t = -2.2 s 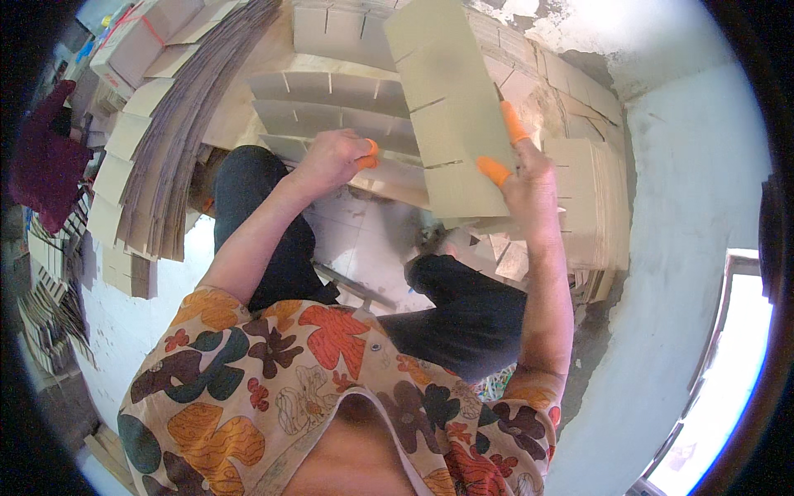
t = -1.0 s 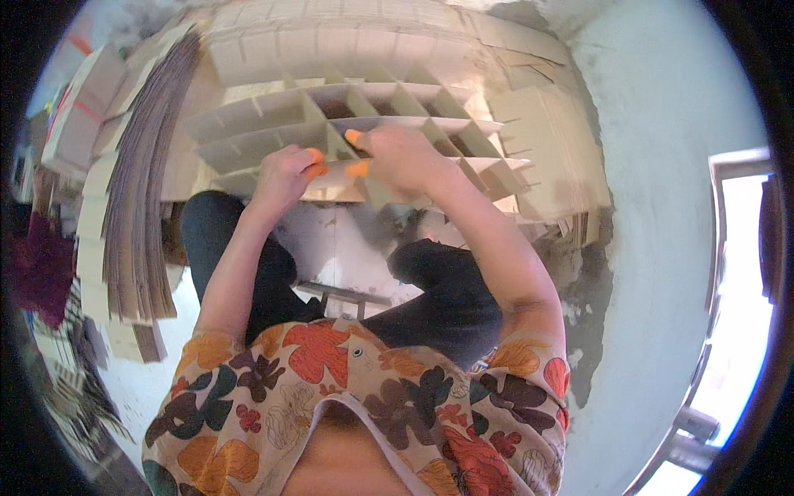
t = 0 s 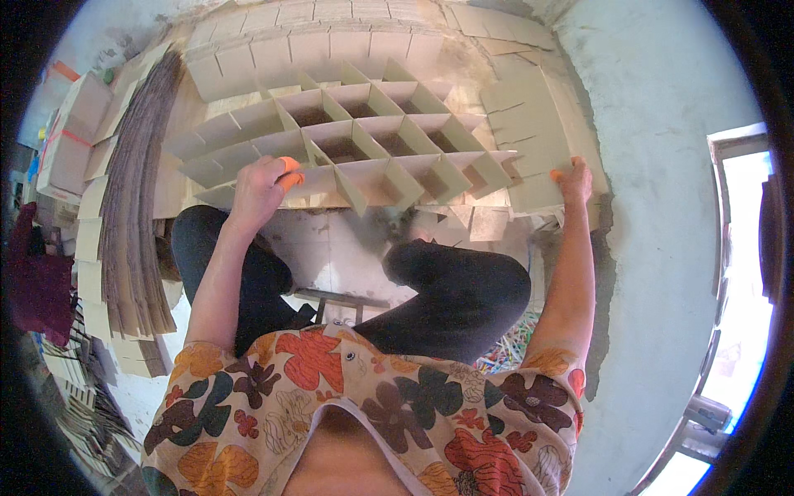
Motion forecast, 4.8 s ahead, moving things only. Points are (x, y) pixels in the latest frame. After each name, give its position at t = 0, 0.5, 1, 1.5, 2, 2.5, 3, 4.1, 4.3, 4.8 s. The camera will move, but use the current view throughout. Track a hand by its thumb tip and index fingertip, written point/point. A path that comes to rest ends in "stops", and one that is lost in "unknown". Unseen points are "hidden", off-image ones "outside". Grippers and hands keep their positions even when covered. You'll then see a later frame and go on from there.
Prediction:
cardboard divider grid: (350, 140) (200, 182) (200, 182) (200, 182) (200, 182) (200, 182) (200, 182) (236, 170) stops
short slotted cardboard strip: (527, 136) (520, 44) (289, 113) (298, 102) (269, 120) (264, 133) (270, 151) hidden hidden (229, 146)
short slotted cardboard strip: hidden (465, 69) (238, 161) (176, 179) (204, 194) (218, 185) (218, 179) (215, 136) (211, 145) (220, 150)
left hand: (298, 179)/(296, 170) (270, 188)/(254, 160) (225, 164)/(230, 160) (169, 208)/(164, 202) (188, 205)/(197, 189) (204, 201)/(204, 194) (205, 204)/(204, 194) (224, 189)/(221, 182) stops
right hand: (553, 176)/(572, 163) (548, 95)/(544, 97) (324, 122)/(318, 129) (328, 120)/(331, 68) (302, 138)/(282, 85) (294, 153)/(278, 118) (289, 156)/(291, 143) (254, 147)/(237, 102) (243, 156)/(242, 134) (247, 170)/(245, 151)

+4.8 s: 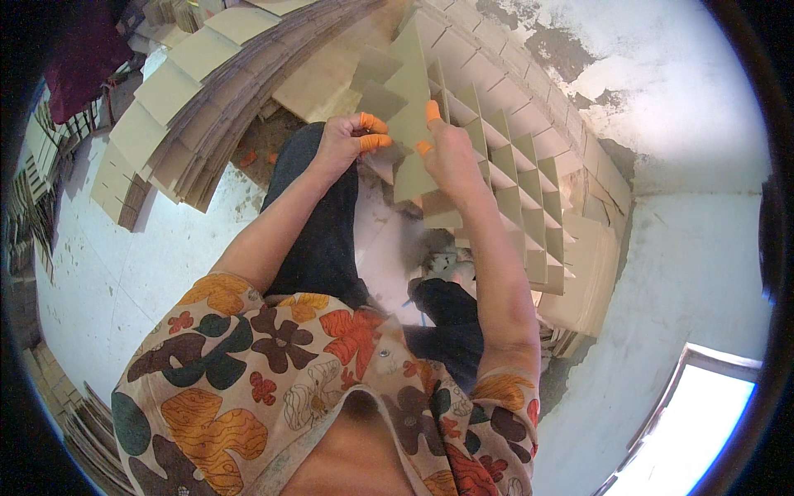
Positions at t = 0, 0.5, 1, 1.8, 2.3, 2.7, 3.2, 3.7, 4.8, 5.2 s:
cardboard divider grid: (462, 155) (471, 156) (475, 161) outside (280, 21) hidden hidden hidden hidden hidden
short slotted cardboard strip: (412, 112) (399, 133) hidden hidden hidden hidden hidden hidden hidden hidden
short slotted cardboard strip: hidden hidden hidden hidden (572, 271) (567, 265) (565, 260) (595, 272) (602, 268) (611, 216)
long slotted cardboard strip: hidden hidden hidden hidden (495, 102) (495, 102) (495, 102) (495, 102) (495, 101) (480, 95)
left hand: (386, 140)/(385, 133) (386, 143)/(381, 130) (411, 145)/(453, 100) (282, 29)/(304, 3) (216, 43)/(218, 27) (323, 65)/(318, 51) (409, 115)/(405, 102) (492, 131)/(486, 116) (542, 148)/(547, 132) (540, 130)/(554, 121)
right hand: (421, 148)/(431, 132) (397, 158)/(414, 151) (514, 166)/(527, 170) (550, 240)/(560, 220) (574, 305)/(582, 300) (561, 298)/(580, 299) (567, 298)/(579, 305) (598, 301)/(596, 302) (599, 305)/(598, 307) (601, 264)/(613, 261)

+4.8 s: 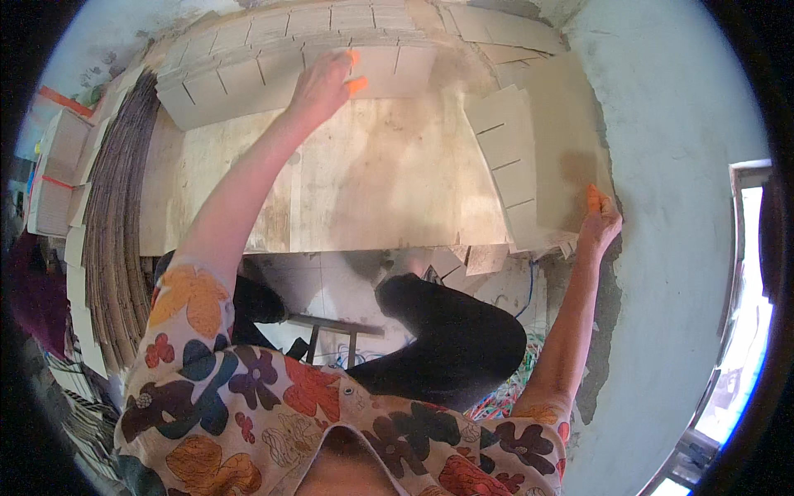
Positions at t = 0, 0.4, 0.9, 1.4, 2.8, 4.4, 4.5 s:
short slotted cardboard strip: (564, 143) (508, 77) (452, 52) (453, 60) (426, 58) (421, 73) (420, 74)
long slotted cardboard strip: (295, 77) (290, 80) (287, 84) (287, 136) (341, 167) stops
long slotted cardboard strip: hidden hidden hidden (284, 82) (282, 77) (339, 112) (340, 113)
left hand: (362, 77)/(353, 57) (361, 57)/(364, 35) (362, 79)/(365, 78) (375, 105)/(380, 101) (358, 60)/(359, 39) stops
right hand: (590, 191)/(592, 192) (541, 154)/(559, 136) (474, 121)/(502, 87) (476, 127)/(499, 97) (453, 150)/(467, 101) (459, 166)/(464, 120) (460, 167)/(463, 120)

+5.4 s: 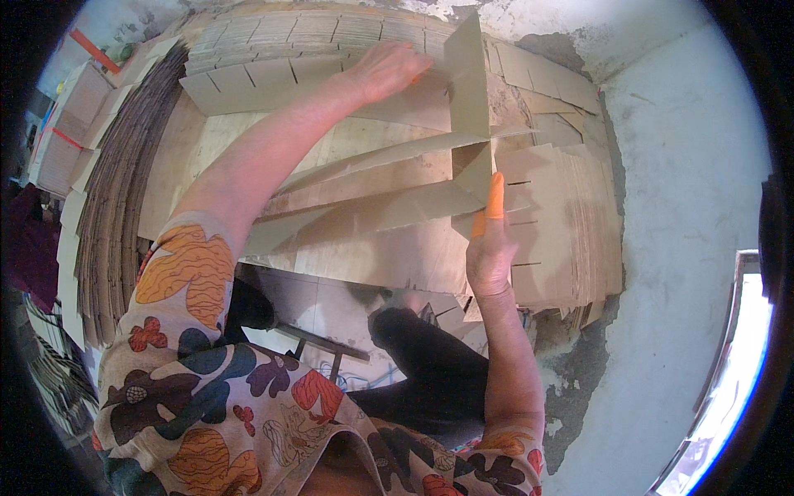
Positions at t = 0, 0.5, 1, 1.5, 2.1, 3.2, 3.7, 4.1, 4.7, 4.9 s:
short slotted cardboard strip: (470, 124) (474, 145) (477, 179) (461, 209) (462, 220) stops
long slotted cardboard strip: (366, 213) (352, 240) (350, 269) (378, 274) (379, 279) (379, 279) (339, 281) (311, 266) (295, 260) (296, 257)
long slotted cardboard strip: (378, 157) (366, 173) (362, 189) (349, 188) (316, 180) stops
long slotted cardboard strip: (316, 84) (317, 101) (320, 115) (317, 138) (310, 134) stops
short slotted cardboard strip: hidden hidden hidden hidden (548, 229) (548, 217) (624, 209) (544, 211) (459, 209) (458, 203)
short slotted cardboard strip: hidden hidden hidden hidden hidden hidden (562, 342) (427, 322) stops
left hand: (412, 74)/(415, 68) (422, 79)/(422, 78) (432, 110)/(433, 100) (406, 146)/(408, 130) (324, 234)/(324, 203) (302, 242)/(302, 216) (326, 262)/(322, 235) (334, 258)/(331, 239) (387, 272)/(382, 251) (390, 263)/(383, 247)
right hand: (484, 225)/(494, 182) (497, 241)/(506, 195) (491, 269)/(503, 216) (488, 275)/(486, 236) (547, 266)/(576, 256) (569, 266)/(592, 263) (631, 268)/(631, 257) (568, 270)/(574, 252) (510, 268)/(537, 220) (507, 262)/(536, 212)

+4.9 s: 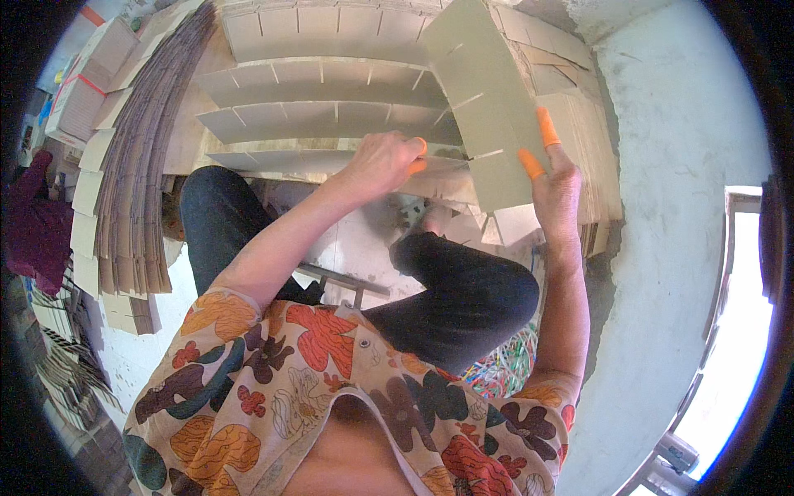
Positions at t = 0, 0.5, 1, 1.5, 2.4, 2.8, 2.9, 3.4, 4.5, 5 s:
long slotted cardboard strip: (337, 162) (336, 160) (338, 158) (337, 158) (339, 160) (342, 156) (335, 159) (310, 157) stops
short slotted cardboard strip: (484, 102) (455, 114) (448, 110) (444, 131) (423, 108) stops
short slotted cardboard strip: (494, 127) (494, 127) (494, 127) (494, 127) (508, 147) (537, 127) (510, 127) (472, 103) (388, 110) (377, 112)
short slotted cardboard strip: hidden hidden hidden hidden hidden (485, 115) (452, 120) stops
left hand: (422, 167)/(416, 153) (421, 162)/(418, 151) (423, 159)/(418, 152) (419, 160)/(412, 155) (423, 165)/(415, 148) (423, 165)/(416, 147) (424, 163)/(417, 140) (381, 158)/(376, 142) (384, 151)/(380, 145) (383, 151)/(380, 145)
right hand: (525, 155)/(544, 110) (494, 159)/(490, 115) (480, 162)/(485, 152) (470, 172)/(471, 148) (526, 159)/(543, 162) (566, 131)/(559, 133) (551, 131)/(545, 130) (523, 109)/(537, 81) (417, 101)/(418, 83) (435, 151)/(430, 128)

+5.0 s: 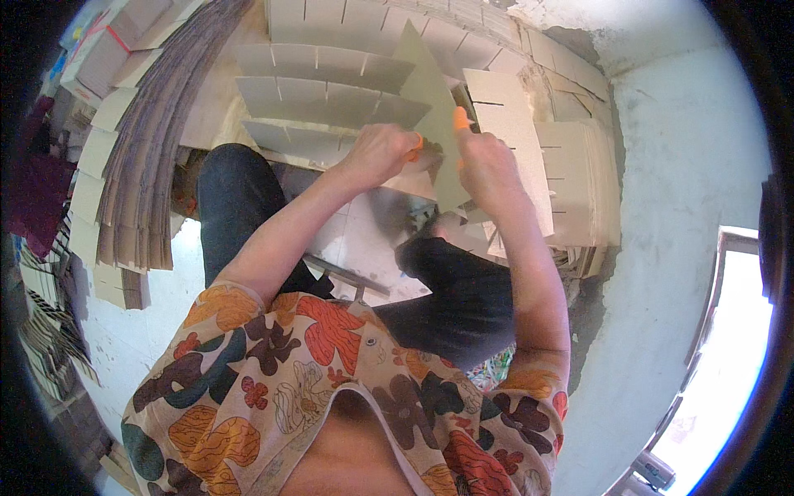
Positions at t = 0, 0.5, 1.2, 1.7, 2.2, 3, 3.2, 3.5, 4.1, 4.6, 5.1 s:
long slotted cardboard strip: (345, 149) (350, 149) (364, 155) (349, 153) (361, 158) (361, 162) (364, 159) (364, 156) (355, 160) stops
short slotted cardboard strip: (431, 118) (432, 135) (420, 137) stops
short slotted cardboard strip: (509, 143) (509, 143) (558, 154) (525, 116) (400, 96) (383, 118) (382, 132) (383, 125) stops
short slotted cardboard strip: hidden hidden (523, 165) (465, 132) (465, 132) (465, 132) (465, 132) (482, 136) (465, 80) (328, 91) (321, 115)
left hand: (412, 154)/(410, 148) (412, 157)/(410, 149) (397, 161)/(390, 144) (364, 151)/(354, 123) (357, 147)/(354, 142) (365, 142)/(362, 139) (365, 143)/(363, 140) (363, 142)/(363, 136) (340, 146)/(338, 123) (321, 137)/(318, 131) (327, 135)/(326, 130)
right hand: (465, 161)/(463, 139) (450, 170)/(453, 161) (572, 171)/(569, 170) (564, 138)/(564, 128) (453, 105)/(468, 73) (404, 124)/(404, 106) (416, 118)/(422, 108) (505, 147)/(523, 126) (525, 83)/(542, 66) (389, 77)/(390, 52) (352, 113)/(357, 110)

